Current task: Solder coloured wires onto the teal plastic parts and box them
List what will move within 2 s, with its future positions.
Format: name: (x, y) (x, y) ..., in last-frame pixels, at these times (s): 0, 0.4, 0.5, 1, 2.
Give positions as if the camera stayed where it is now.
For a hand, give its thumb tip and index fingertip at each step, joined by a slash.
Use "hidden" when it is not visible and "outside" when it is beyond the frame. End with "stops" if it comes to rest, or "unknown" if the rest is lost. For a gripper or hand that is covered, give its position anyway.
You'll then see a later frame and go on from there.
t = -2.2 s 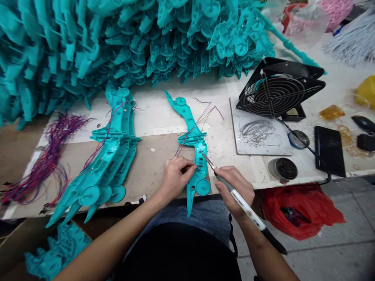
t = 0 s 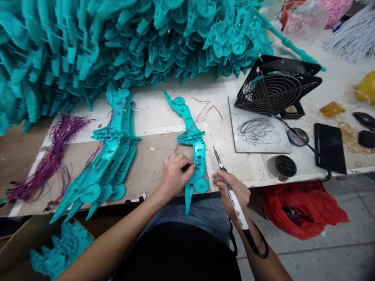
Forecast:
white soldering iron: (233, 197) (220, 191) (216, 190) (210, 132) (220, 129)
teal plastic part: (196, 143) (196, 143) (192, 143) (188, 140) (188, 138)
red and blue wire pair: (195, 123) (195, 123) (194, 123) (185, 133) (189, 113)
left hand: (193, 164)/(195, 168) (178, 155)/(178, 153) (174, 151)/(178, 154) (172, 171)/(177, 172) (194, 171)/(178, 149)
right hand: (218, 181)/(218, 170) (208, 175)/(208, 162) (204, 175)/(204, 162) (208, 130)/(196, 122) (208, 121)/(203, 111)

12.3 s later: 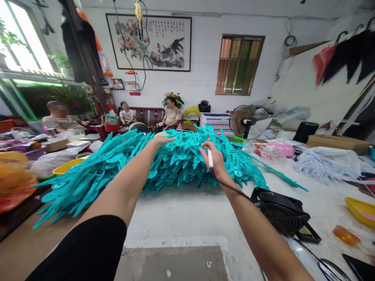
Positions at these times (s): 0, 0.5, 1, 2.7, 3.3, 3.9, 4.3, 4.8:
white soldering iron: (210, 156) (196, 139) (199, 139) outside outside (230, 267) (208, 270) (207, 280)
teal plastic part: hidden hidden hidden hidden (134, 263) (128, 260) (129, 240) (137, 235)
teal plastic part: hidden hidden hidden hidden (172, 257) (164, 259) (153, 248) (153, 248)
teal plastic part: hidden hidden hidden outside (201, 249) (199, 248) (193, 239) (190, 247)
teal plastic part: hidden hidden hidden (219, 274) (219, 274) (220, 254) (205, 261) (205, 261)
right hand: (202, 152)/(201, 147) (190, 138)/(193, 134) (194, 142)/(193, 132) outside outside/(197, 268) (229, 258)/(222, 244) (194, 265)/(197, 249) (190, 274)/(196, 253)

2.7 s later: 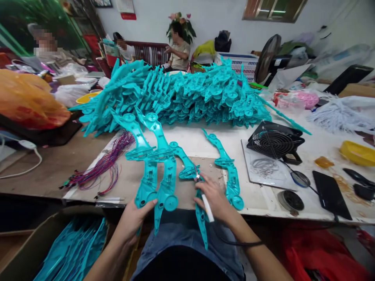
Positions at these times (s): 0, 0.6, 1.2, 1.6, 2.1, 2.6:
white soldering iron: (206, 202) (212, 179) (232, 171) (216, 169) (216, 172) (204, 178)
teal plastic part: hidden (167, 157) (162, 156) (161, 146) (166, 145) (168, 157)
teal plastic part: hidden (191, 160) (187, 157) (181, 146) (181, 146) (186, 151)
teal plastic part: (191, 173) (211, 161) (210, 161) (206, 154) (203, 154) (202, 149)
teal plastic part: (226, 165) (226, 165) (229, 156) (220, 149) stops
right hand: (202, 193)/(199, 187) (207, 172)/(209, 166) (233, 167)/(228, 160) (207, 166)/(209, 159) (204, 168)/(208, 161) (195, 178)/(195, 169)

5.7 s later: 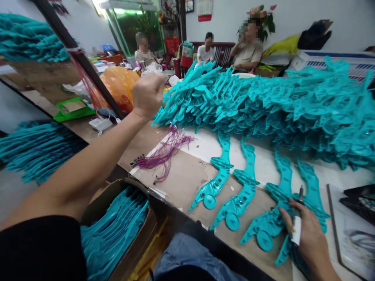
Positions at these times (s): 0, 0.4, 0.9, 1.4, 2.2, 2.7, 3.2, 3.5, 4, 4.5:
white soldering iron: (297, 225) (299, 224) (315, 232) (329, 216) (217, 159) (190, 145) (185, 151) (194, 160) (192, 151) (191, 155)
bundle of red and blue wires: (164, 153) (164, 153) (164, 153) (164, 153) (164, 153) (161, 149) (159, 143) (161, 146) stops
left hand: (169, 89)/(171, 93) (169, 89)/(169, 96) (170, 95)/(171, 101) (166, 95)/(167, 102) (171, 86)/(177, 97) (154, 152)/(152, 150) (146, 151)/(146, 149) (150, 156)/(149, 150) (187, 163)/(188, 154) (148, 158)/(146, 160)
right hand: (282, 209)/(289, 203) (285, 210)/(291, 204) (297, 212)/(306, 204) (301, 191)/(316, 180) unknown

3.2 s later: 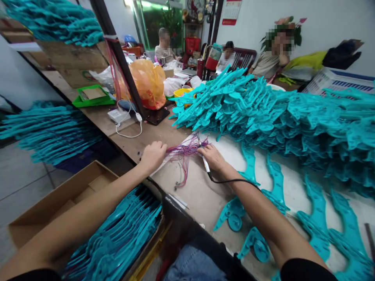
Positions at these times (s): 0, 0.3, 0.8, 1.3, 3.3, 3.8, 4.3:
white soldering iron: (205, 162) (216, 175) (217, 165) (214, 169) (360, 235) (338, 203) (296, 184)
bundle of red and blue wires: (182, 150) (185, 155) (184, 158) (185, 157) (191, 165) stops
red and blue wire pair: hidden hidden hidden hidden (205, 104) (307, 160) (250, 190)
left hand: (166, 156)/(166, 153) (172, 164)/(170, 155) (208, 176)/(209, 166) (167, 163)/(164, 165) (204, 85)/(202, 93) (306, 147)/(301, 157) (238, 205)/(233, 206)
right hand: (203, 155)/(198, 152) (211, 165)/(205, 163) (211, 158)/(207, 153) (208, 164)/(204, 158) (328, 189)/(327, 183) (297, 186)/(316, 165) (277, 173)/(277, 170)

